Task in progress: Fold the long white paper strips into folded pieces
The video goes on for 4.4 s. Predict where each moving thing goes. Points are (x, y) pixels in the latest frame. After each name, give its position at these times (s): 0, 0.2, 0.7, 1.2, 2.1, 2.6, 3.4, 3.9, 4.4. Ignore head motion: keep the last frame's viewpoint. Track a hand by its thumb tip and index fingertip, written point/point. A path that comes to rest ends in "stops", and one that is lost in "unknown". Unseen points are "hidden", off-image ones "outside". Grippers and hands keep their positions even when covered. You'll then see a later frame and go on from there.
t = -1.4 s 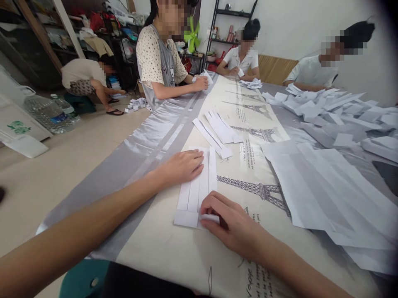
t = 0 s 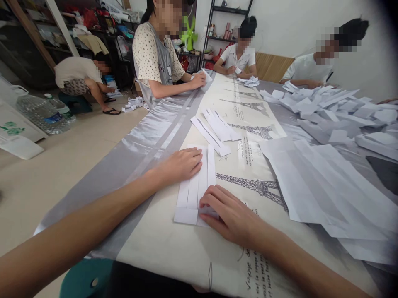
narrow folded white paper strip: (206, 180) (206, 181) (211, 181) (211, 188) (208, 187) stops
narrow folded white paper strip: (188, 189) (188, 189) (191, 181) stops
left hand: (201, 163)/(202, 161) (201, 162)/(202, 162) (209, 181)/(213, 178) (217, 207)/(205, 199) (206, 222)/(202, 200) (208, 218)/(202, 198) (209, 219)/(201, 198) (209, 220)/(201, 197) (207, 222)/(201, 198)
right hand: (204, 214)/(204, 213) (204, 211)/(208, 216) (212, 205)/(216, 207) (218, 225)/(229, 239) (217, 219)/(223, 229) (213, 231)/(214, 237) (211, 241)/(207, 244) (210, 237)/(208, 242) (217, 245)/(211, 249)

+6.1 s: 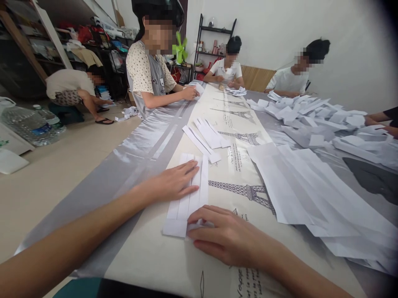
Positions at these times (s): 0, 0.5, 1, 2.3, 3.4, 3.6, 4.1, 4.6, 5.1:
narrow folded white paper strip: (200, 192) (199, 191) (199, 191) (206, 169) (194, 166) (191, 164) (187, 166) (184, 169) (190, 168)
left hand: (198, 188)/(200, 169) (197, 186)/(197, 167) (197, 185)/(198, 168) (205, 194)/(213, 186) (205, 200)/(210, 202) (207, 199)/(210, 202) (204, 197)/(207, 203) (204, 197)/(205, 203) (201, 192)/(202, 199)
right hand: (197, 241)/(192, 241) (199, 238)/(192, 232) (199, 237)/(192, 235) (226, 195)/(217, 197) (222, 200)/(218, 208) (222, 201)/(218, 205) (222, 200)/(218, 203) (222, 199)/(217, 201) (224, 196)/(219, 196)

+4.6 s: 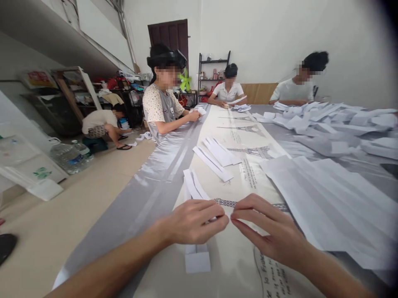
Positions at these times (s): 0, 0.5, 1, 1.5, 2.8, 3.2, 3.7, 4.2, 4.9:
narrow folded white paper strip: (197, 190) (202, 189) (209, 190) (212, 192) (198, 193) (219, 197) (227, 187) (214, 180) (215, 199)
left hand: (219, 218)/(221, 224) (215, 213)/(217, 221) (215, 209)/(210, 216) (224, 220)/(212, 223) (218, 205)/(219, 206) (215, 198)/(214, 192) (202, 191)/(198, 194) (189, 175)/(187, 173) (212, 199)/(222, 199)
right hand: (237, 219)/(232, 222) (239, 216)/(234, 217) (236, 215)/(233, 219) (236, 219)/(229, 223) (240, 207)/(237, 208) (248, 191)/(246, 193) (270, 174)/(265, 180) (247, 191)/(245, 190) (237, 209)/(228, 208)

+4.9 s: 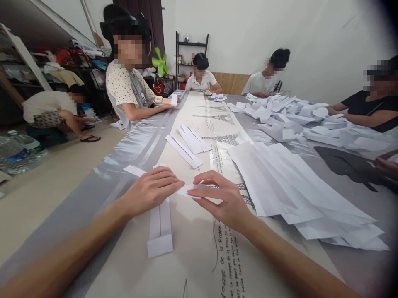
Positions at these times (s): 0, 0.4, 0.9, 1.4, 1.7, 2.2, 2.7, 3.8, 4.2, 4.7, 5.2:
narrow folded white paper strip: (178, 187) (162, 183) (161, 187) (184, 173) (179, 179) (176, 179) (174, 177) (186, 170) (185, 169) (181, 165) (182, 165)
left hand: (177, 188)/(186, 187) (176, 189)/(189, 189) (176, 193)/(187, 196) (163, 183)/(157, 187) (162, 188)/(160, 195) (152, 185)/(163, 186) (145, 171)/(155, 178) (154, 174)/(161, 164) (154, 172)/(157, 166) (151, 163)/(156, 152) (154, 162)/(156, 157)
right hand: (198, 195)/(188, 195) (201, 194)/(190, 178) (201, 205)/(195, 205) (221, 165)/(224, 164) (219, 166)/(215, 159) (218, 171)/(216, 168) (218, 171)/(214, 173) (217, 168)/(213, 175) (223, 162)/(217, 168) (223, 165)/(218, 156) (223, 167)/(222, 159)

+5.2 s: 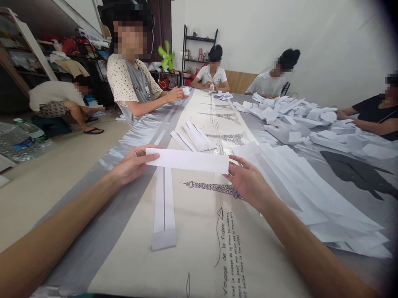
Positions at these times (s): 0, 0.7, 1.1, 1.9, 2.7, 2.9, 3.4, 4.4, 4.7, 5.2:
narrow folded white paper strip: (187, 161) (188, 162) (188, 163) (191, 162) (184, 161) (180, 153) (140, 166) (144, 169) (135, 165) (129, 158)
left hand: (160, 156)/(162, 151) (163, 157)/(165, 153) (160, 161)/(162, 159) (159, 153)/(160, 147) (154, 147)/(150, 131) (152, 143)/(154, 146) (197, 190)/(187, 207) (197, 199)/(189, 209) (196, 197)/(191, 210) (198, 196)/(194, 205)
right hand: (229, 165)/(228, 157) (225, 165)/(226, 176) (225, 169)/(224, 167) (231, 169)/(220, 170) (218, 170)/(215, 168) (220, 167)/(217, 163) (204, 181)/(200, 189) (199, 189)/(201, 199) stops

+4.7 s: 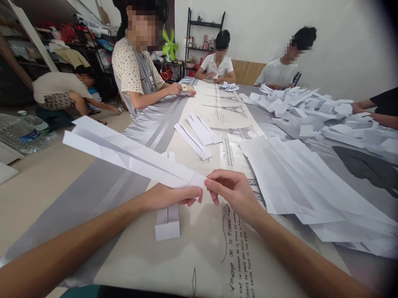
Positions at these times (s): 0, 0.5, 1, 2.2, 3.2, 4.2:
narrow folded white paper strip: (137, 157) (131, 150) (171, 144) (171, 146) (206, 137) (202, 135)
wide white paper sheet: hidden hidden hidden (269, 173) (284, 168) (247, 174)
left hand: (202, 192)/(196, 205) (204, 191)/(200, 200) (190, 164)/(177, 180) (174, 148)/(166, 157) (205, 142)/(204, 145) (190, 157)/(191, 151)
right hand: (206, 182)/(207, 191) (208, 184)/(206, 192) (215, 175)/(216, 182) (217, 181)/(216, 187) (261, 168)/(251, 160) (244, 158)/(239, 148)

